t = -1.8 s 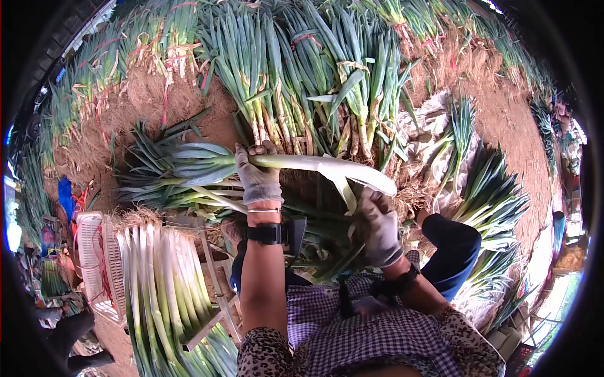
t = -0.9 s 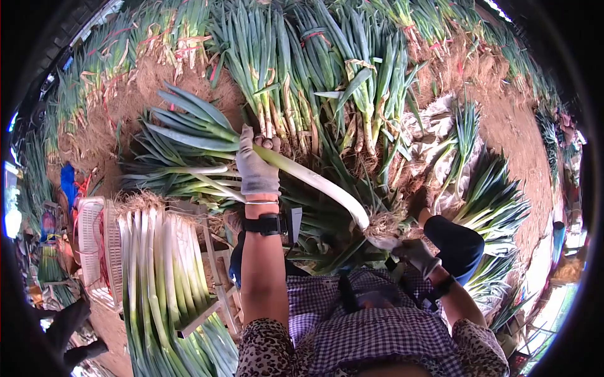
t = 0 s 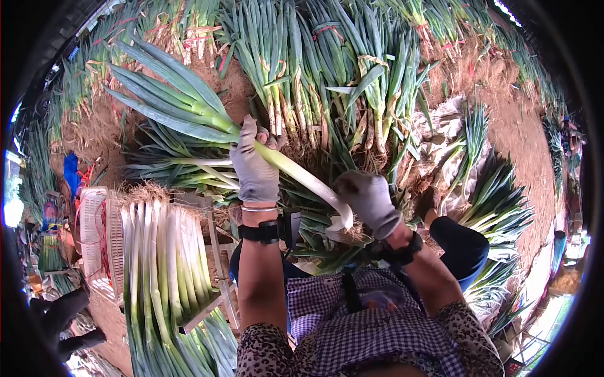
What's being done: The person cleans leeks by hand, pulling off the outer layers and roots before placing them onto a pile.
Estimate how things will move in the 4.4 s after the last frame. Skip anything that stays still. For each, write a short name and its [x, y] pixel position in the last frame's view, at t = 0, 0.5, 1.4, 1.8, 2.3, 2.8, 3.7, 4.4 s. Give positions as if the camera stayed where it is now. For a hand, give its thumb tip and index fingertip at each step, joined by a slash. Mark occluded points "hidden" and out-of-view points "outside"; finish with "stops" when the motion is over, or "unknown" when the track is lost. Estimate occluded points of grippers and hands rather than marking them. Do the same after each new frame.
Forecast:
leek with curved white stalk: [250, 143] [251, 144] [259, 149] [260, 151] [285, 154] [268, 138] [476, 144] [476, 148]
left hand: [249, 116]/[253, 128] [246, 118]/[247, 130] [250, 127]/[253, 133] [250, 129]/[253, 137] [290, 134]/[290, 139] [257, 112]/[262, 124] [399, 157]/[396, 150] [378, 169]/[375, 165]
right hand: [344, 184]/[340, 180] [326, 199]/[335, 183] [386, 226]/[383, 225] [367, 234]/[354, 201] [402, 268]/[405, 232] [413, 220]/[417, 194] [441, 175]/[442, 178] [393, 144]/[393, 141]

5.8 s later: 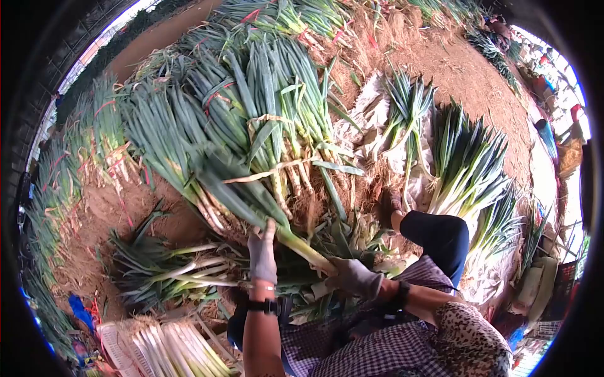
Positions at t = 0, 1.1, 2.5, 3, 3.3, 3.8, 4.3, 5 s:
thick straight leek: [269, 222] [199, 262] [237, 226] [236, 230] [224, 233] [198, 252] [207, 245] [203, 244]
left hand: [269, 221]/[269, 223] [173, 270]/[175, 264] [199, 274]/[185, 257] [205, 266]/[193, 255] [187, 273]/[173, 264] [195, 271]/[187, 259] [208, 264]/[198, 248] [201, 261]/[195, 255]
right hand: [328, 282]/[325, 263] [320, 275]/[316, 250] [232, 281]/[226, 260] [239, 284]/[226, 266] [252, 264]/[244, 260] [236, 289]/[231, 267] [245, 278]/[243, 260] [263, 287]/[261, 273]

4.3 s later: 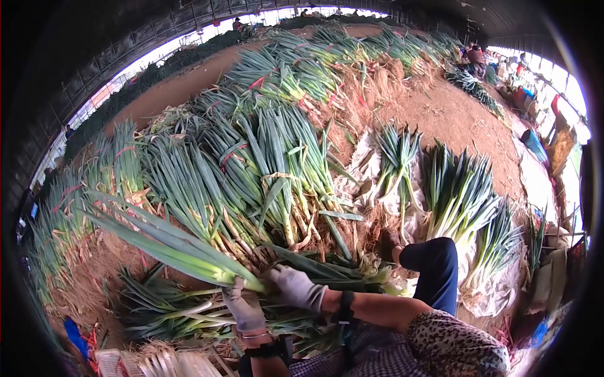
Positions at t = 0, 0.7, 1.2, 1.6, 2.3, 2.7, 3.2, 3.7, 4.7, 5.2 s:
thick straight leek: [231, 275] [229, 275] [213, 285] [230, 278] [227, 282] [223, 286] [223, 287] [214, 291] stops
left hand: [240, 279]/[230, 268] [231, 279]/[226, 275] [215, 286]/[213, 283] [231, 283]/[220, 271] [226, 284]/[219, 275] [223, 286]/[217, 276] [221, 287]/[215, 284] [210, 291]/[202, 290] [222, 278]/[224, 281] [224, 283]/[222, 287]
right hand: [270, 294]/[269, 278] [286, 299]/[285, 287] [344, 317]/[340, 314] [272, 296]/[271, 279] [266, 294]/[263, 281] [281, 318]/[280, 305] [285, 300]/[287, 295] [315, 307]/[316, 303] [334, 327]/[337, 322] [387, 322]/[389, 316]

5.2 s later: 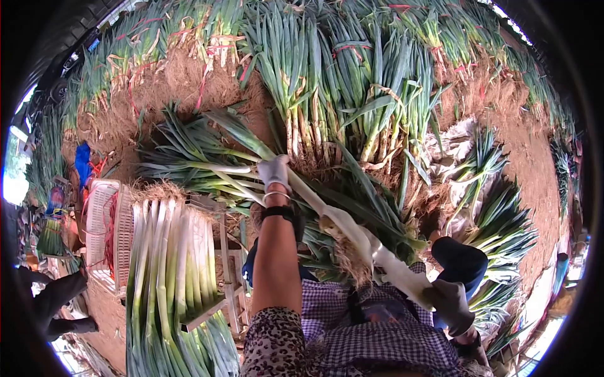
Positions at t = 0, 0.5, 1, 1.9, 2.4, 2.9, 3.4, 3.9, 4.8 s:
thick straight leek: [272, 160] [281, 154] [281, 152] [260, 140] [261, 141] [266, 142] [259, 152] [241, 177] [534, 217]
left hand: [283, 157]/[278, 160] [292, 150]/[284, 156] [293, 143]/[289, 149] [253, 136]/[259, 131] [258, 136]/[257, 134] [263, 136]/[259, 134] [256, 140]/[254, 140] [247, 174]/[245, 166] [520, 209]/[521, 200]
right hand: [425, 296]/[428, 291] [364, 237]/[373, 235] [421, 279]/[427, 275] [370, 223]/[380, 213] [362, 231]/[370, 220] [362, 229]/[368, 217] [428, 246]/[435, 224] [483, 211]/[481, 213] [485, 271]/[484, 265]

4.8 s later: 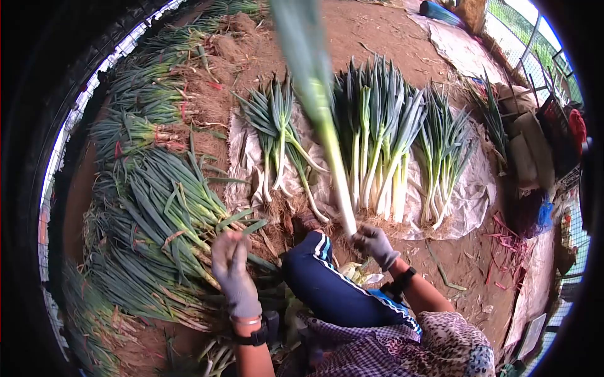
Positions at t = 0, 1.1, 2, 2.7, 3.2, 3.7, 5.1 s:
left hand: [239, 244]/[231, 233] [211, 346]/[211, 344] [211, 355]/[211, 349] [227, 357]/[225, 351] [216, 339]/[216, 335] [230, 329]/[231, 326] [232, 319]/[230, 315]
right hand: [353, 236]/[349, 227] [217, 289]/[217, 283] [213, 298]/[212, 292] [240, 251]/[244, 240] [250, 254]/[256, 239] [237, 268]/[239, 252] [224, 250]/[228, 245]

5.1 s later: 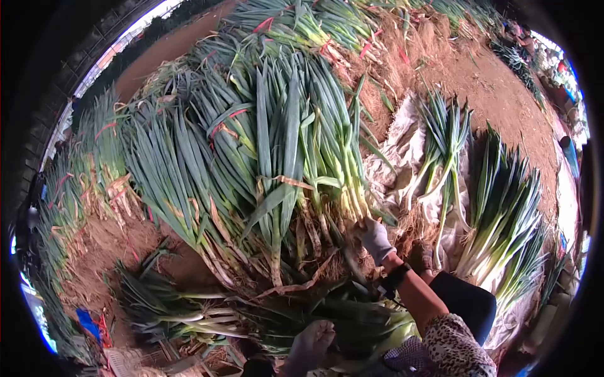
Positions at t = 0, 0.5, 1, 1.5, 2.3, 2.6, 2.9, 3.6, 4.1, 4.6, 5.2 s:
thin leek with long leaves: [349, 177] [302, 191] [287, 250] [280, 272] [245, 351] [225, 342] [221, 338] [189, 339] [223, 339] [186, 344] [191, 345]
left hand: [332, 334]/[333, 327] [353, 228]/[347, 223] [347, 247]/[346, 252] [324, 300]/[323, 305] outside/[221, 364] outside/[199, 369] [209, 376]/[198, 365] outside/[180, 372] [197, 375]/[202, 366] [169, 370]/[177, 372] outside
right hand: [353, 232]/[359, 229] [355, 256]/[356, 239] [375, 255]/[366, 244] [316, 281]/[309, 261] outside outside/[241, 368] outside/[232, 371] outside outside/[212, 365] [333, 374]/[335, 362] outside

